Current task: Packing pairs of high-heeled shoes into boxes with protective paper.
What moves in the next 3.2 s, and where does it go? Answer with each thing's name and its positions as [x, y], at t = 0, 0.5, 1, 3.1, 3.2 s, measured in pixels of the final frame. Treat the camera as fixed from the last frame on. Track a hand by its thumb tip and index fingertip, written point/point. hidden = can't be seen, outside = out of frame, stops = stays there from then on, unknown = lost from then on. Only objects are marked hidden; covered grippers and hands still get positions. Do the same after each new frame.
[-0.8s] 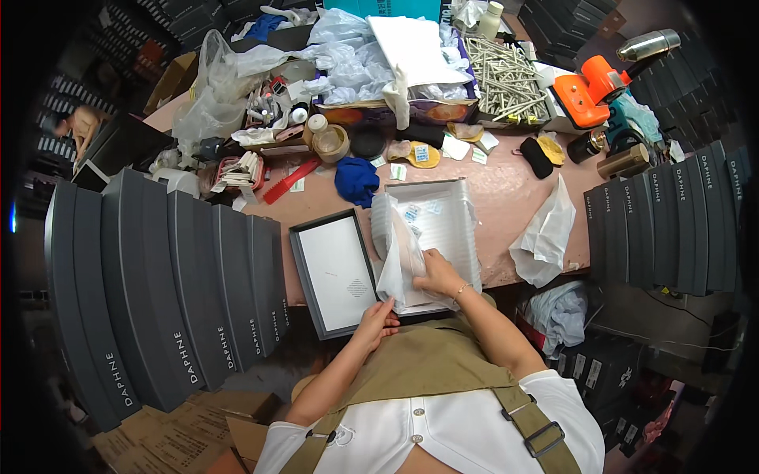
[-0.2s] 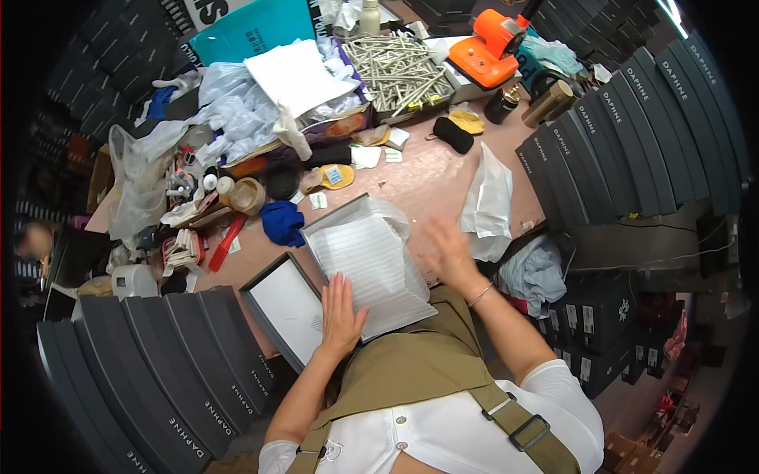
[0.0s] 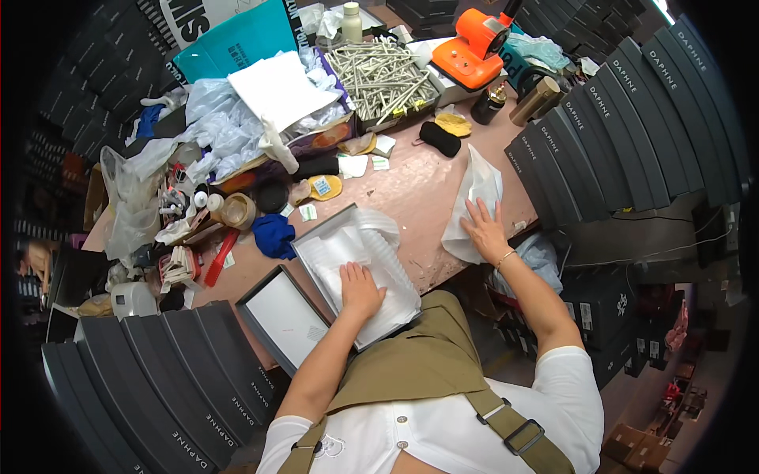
shoe wrapped in white bag: [474, 207] [401, 252] [335, 276] hidden hidden
white ribbed protective sheet: [362, 267] [304, 310] [304, 310] [305, 330] [306, 330]
left hand: [377, 289]/[362, 267] [357, 251]/[394, 252] [304, 289]/[274, 260] [328, 335]/[312, 325] [321, 341]/[308, 331]
right hand: [473, 228]/[467, 216] [440, 281]/[421, 275] [384, 316]/[379, 275] [359, 311]/[338, 274] [357, 310]/[339, 273]

